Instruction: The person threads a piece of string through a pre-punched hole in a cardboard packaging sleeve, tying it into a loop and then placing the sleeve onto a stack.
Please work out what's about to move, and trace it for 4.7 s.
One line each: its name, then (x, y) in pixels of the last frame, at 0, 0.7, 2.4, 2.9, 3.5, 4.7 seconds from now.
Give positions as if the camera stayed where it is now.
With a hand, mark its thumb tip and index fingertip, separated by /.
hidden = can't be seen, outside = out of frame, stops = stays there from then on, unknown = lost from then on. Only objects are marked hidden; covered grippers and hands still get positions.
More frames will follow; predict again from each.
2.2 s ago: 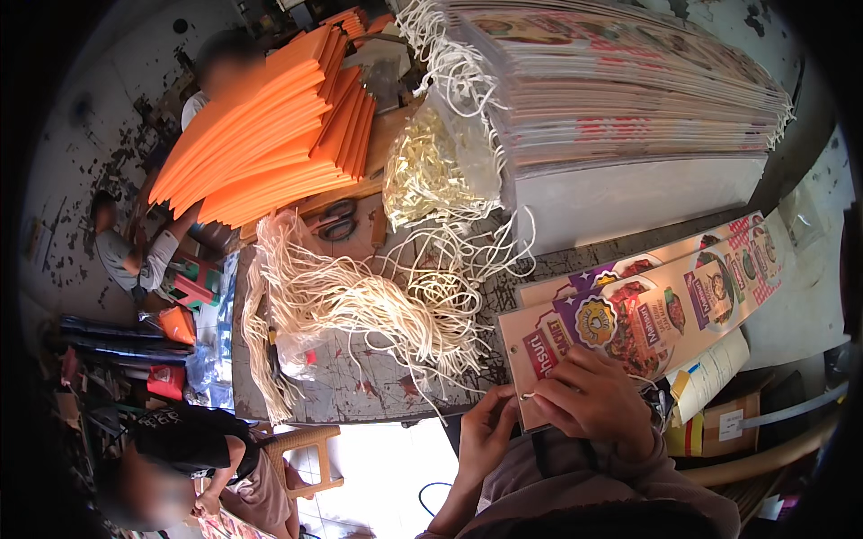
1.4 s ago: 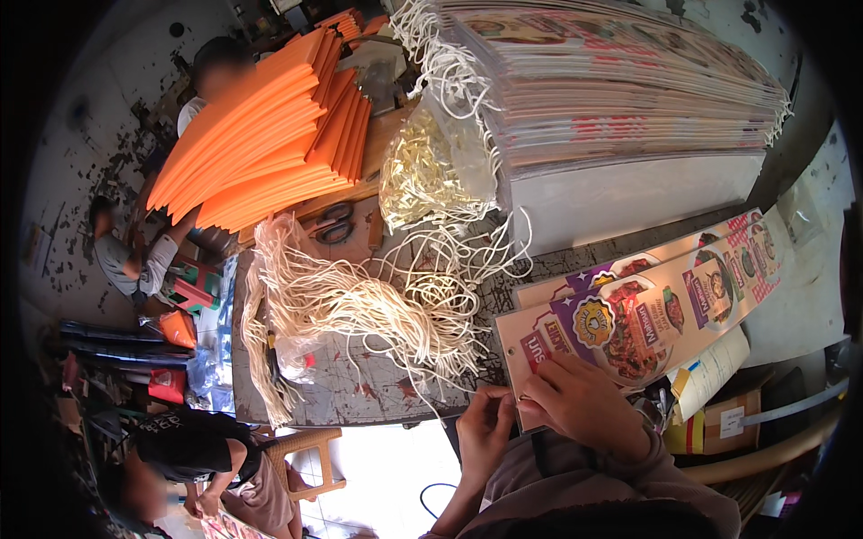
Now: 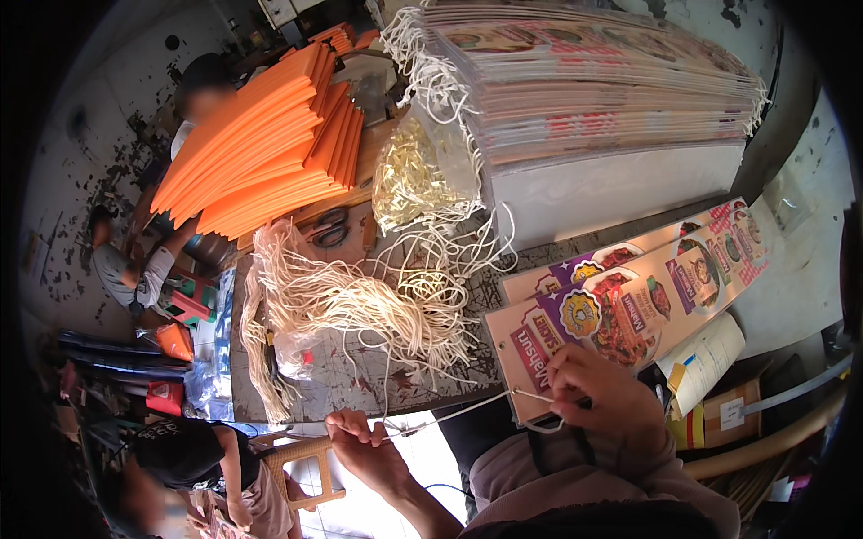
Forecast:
piece of white string: (510, 392) (556, 390) hidden hidden hidden (556, 416)
left hand: (330, 427)/(339, 424) (504, 366)/(491, 353) (503, 366)/(508, 351) (503, 371)/(510, 354) (501, 369)/(506, 351) (498, 362)/(500, 349)
right hand: (551, 411)/(566, 395) (602, 393)/(595, 387) (514, 370)/(509, 353) (515, 372)/(513, 349) (519, 369)/(521, 360) (518, 373)/(500, 340)

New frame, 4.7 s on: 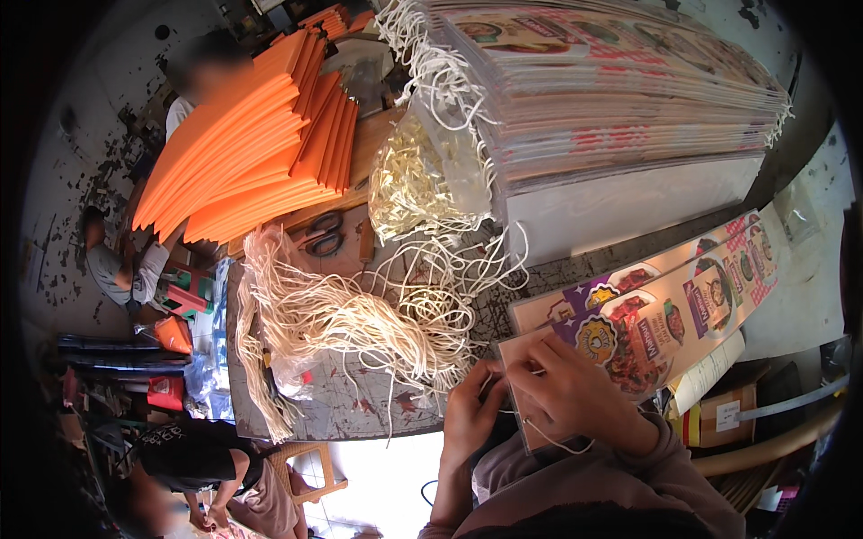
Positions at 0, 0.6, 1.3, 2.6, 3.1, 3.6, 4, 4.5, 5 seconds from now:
printed cardboard packaging sleeve: (661, 323) (660, 321) (667, 334) (656, 343) (653, 337) (655, 336) (655, 337) (655, 335) (662, 333)
piece of white string: (561, 446) (560, 449) (566, 470) (557, 475) (557, 472) (553, 464) (539, 451) (544, 456) (549, 454)
wooden-handled awl: (365, 244) (365, 244) (365, 244) (365, 244) (365, 244) (365, 244) (365, 244) (361, 240) (559, 407)
left hand: (503, 382)/(505, 369) (502, 385)/(502, 373) (501, 402)/(507, 396) (497, 402)/(506, 383) (498, 406)/(508, 396) (471, 399)/(456, 392) (367, 330)/(361, 321) (366, 246)/(342, 243) (529, 418)/(531, 400)
right hand: (525, 400)/(508, 368) (521, 393)/(509, 369) (535, 404)/(534, 393) (538, 411)/(528, 398) (533, 408)/(525, 398) (534, 397)/(526, 388) (531, 398)/(523, 389) (528, 404)/(522, 391) (536, 440)/(539, 379)

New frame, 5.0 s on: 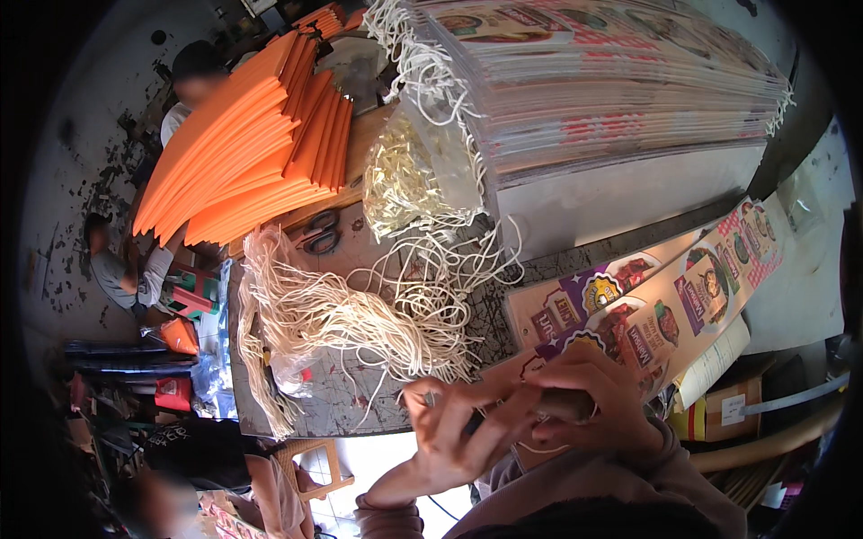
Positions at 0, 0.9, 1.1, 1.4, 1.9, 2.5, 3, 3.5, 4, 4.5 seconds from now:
wooden-handled awl: (550, 403) (530, 407) (539, 405) (520, 411) (551, 403) (536, 414) (343, 262) (349, 231) (359, 238) (359, 238)
left hand: (522, 414)/(522, 395) (503, 414)/(478, 376) (502, 413)/(478, 374) (497, 414)/(475, 375) (491, 402)/(483, 371) (496, 410)/(484, 381) (326, 286)/(328, 289) (341, 252)/(328, 244) (479, 386)/(478, 361) (496, 406)/(503, 392)
right hand: (527, 436)/(528, 375) (520, 417)/(529, 389) (527, 416)/(543, 386) (506, 429)/(515, 393) (538, 420)/(559, 379) (534, 428)/(548, 391) (550, 386)/(555, 351) (545, 390)/(542, 372) (527, 414)/(516, 392) (522, 423)/(519, 394)

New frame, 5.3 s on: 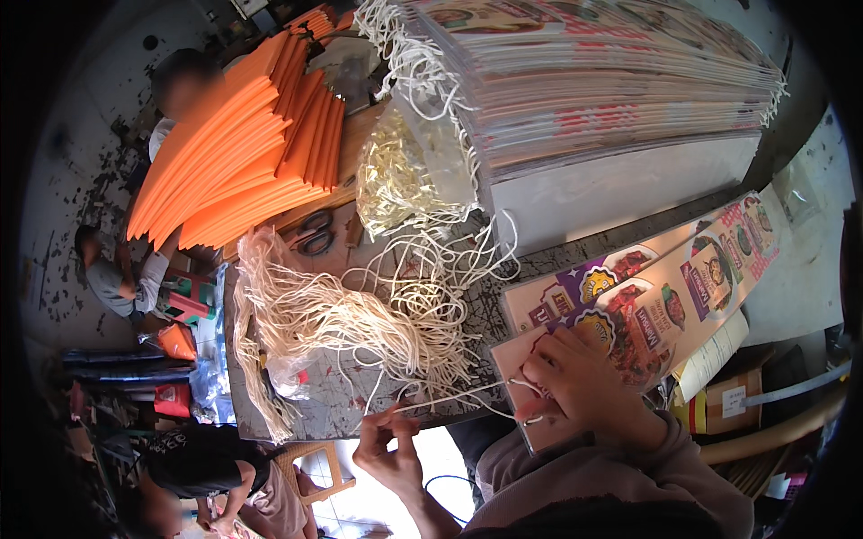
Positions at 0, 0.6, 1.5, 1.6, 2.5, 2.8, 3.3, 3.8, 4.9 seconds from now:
printed cardboard packaging sleeve: (658, 315) (673, 293) (680, 294) (680, 294) (680, 294) (680, 294) (684, 297) stops
piece of white string: (507, 383) (517, 375) (503, 397) (517, 383) (547, 393) (498, 389) (521, 386) (520, 387) (514, 383)
left hand: (391, 416)/(394, 409) (379, 407)/(373, 401) (480, 416)/(469, 413) (526, 419)/(512, 407) (539, 439)/(535, 401) (481, 389)/(512, 401) (511, 395)/(508, 384) (513, 392)/(516, 382) (516, 386)/(502, 379)
right hand: (512, 417)/(532, 372) (540, 365)/(562, 346) (504, 442)/(492, 426) (520, 421)/(531, 404) (561, 432)/(565, 429) (526, 427)/(524, 424) (531, 384)/(531, 375) (528, 394)/(524, 378) (528, 393)/(522, 381)

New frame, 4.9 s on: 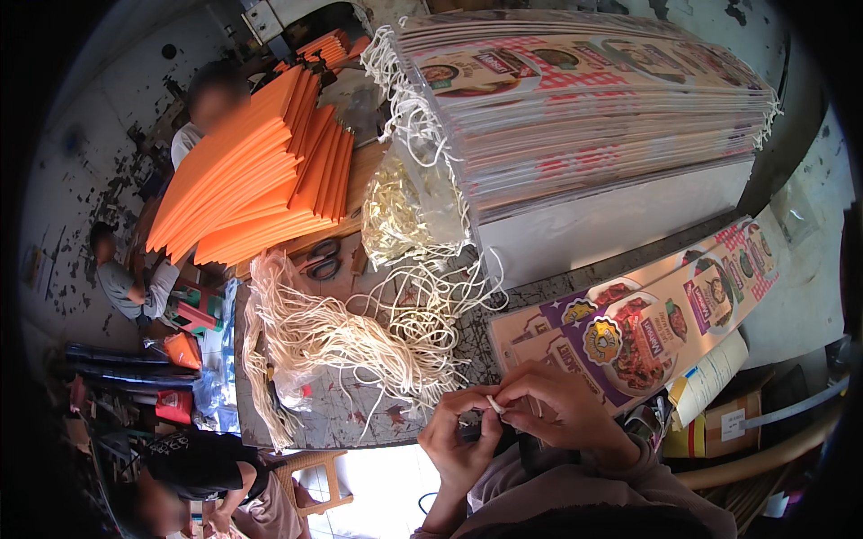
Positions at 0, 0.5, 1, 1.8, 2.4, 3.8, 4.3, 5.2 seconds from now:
printed cardboard packaging sleeve: (662, 323) (661, 325) (653, 337) (640, 240) (622, 231) stops
printed cardboard packaging sleeve: (620, 291) (620, 291) (620, 291) (620, 291) (620, 291) (620, 291) (650, 313) (656, 308)
piece of white string: (495, 404) (494, 412) (457, 404) (470, 320) hidden hidden hidden hidden
piece of white string: hidden hidden hidden hidden hidden (661, 394) (623, 364) (531, 397)
left hand: (498, 407)/(485, 400) (489, 417)/(477, 412) (419, 404)/(403, 400) (415, 355)/(409, 343) (445, 399)/(441, 390) (498, 415)/(501, 397) (512, 430)/(504, 398) (513, 410)/(518, 394)
right hand: (507, 413)/(501, 402) (512, 414)/(500, 392) (557, 442)/(556, 395) (649, 244)/(639, 223) (613, 354)/(618, 329) (786, 346)/(784, 350) (593, 346)/(587, 338) (552, 420)/(540, 392)

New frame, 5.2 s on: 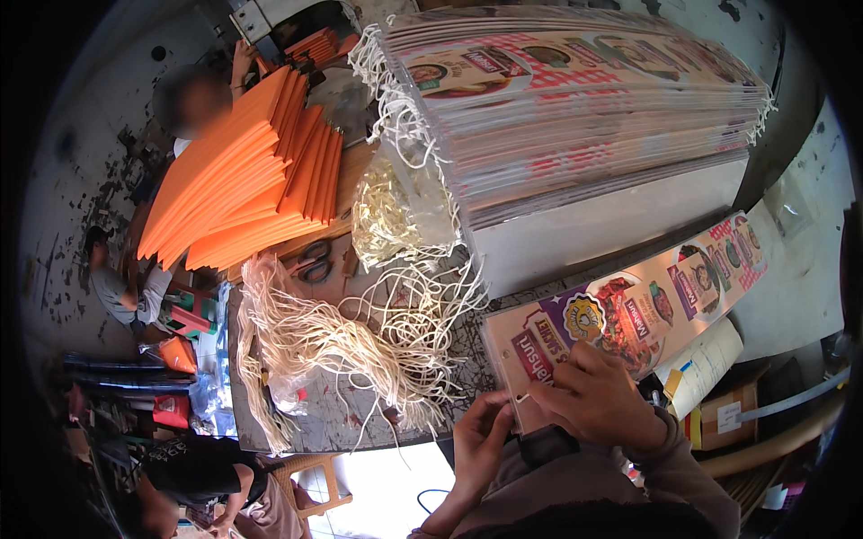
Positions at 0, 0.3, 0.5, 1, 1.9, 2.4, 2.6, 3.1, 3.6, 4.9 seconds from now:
printed cardboard packaging sleeve: (647, 307) (641, 303) (632, 304) (627, 296) (616, 319) (619, 319) (617, 317) (618, 312) (616, 313) (624, 314)
piece of white string: (523, 396) (524, 391) (523, 394) (520, 394) (592, 368) (521, 410) (516, 419) (517, 415) (517, 411) (527, 417)
left hand: (506, 409)/(511, 392) (510, 401)/(517, 387) (512, 399)/(517, 385) (485, 406)/(493, 401) (471, 403)/(469, 389) (480, 418)/(473, 407) (482, 415)/(473, 403) (475, 416)/(466, 402) (482, 428)/(469, 413) (501, 402)/(474, 381)
right hand: (545, 417)/(532, 390) (551, 399)/(537, 380) (553, 400)/(538, 383) (534, 416)/(541, 392) (716, 235)/(704, 260) (532, 393)/(522, 372) (519, 391)/(515, 381) (518, 391)/(510, 380) (520, 386)/(513, 372) (521, 398)/(507, 377)

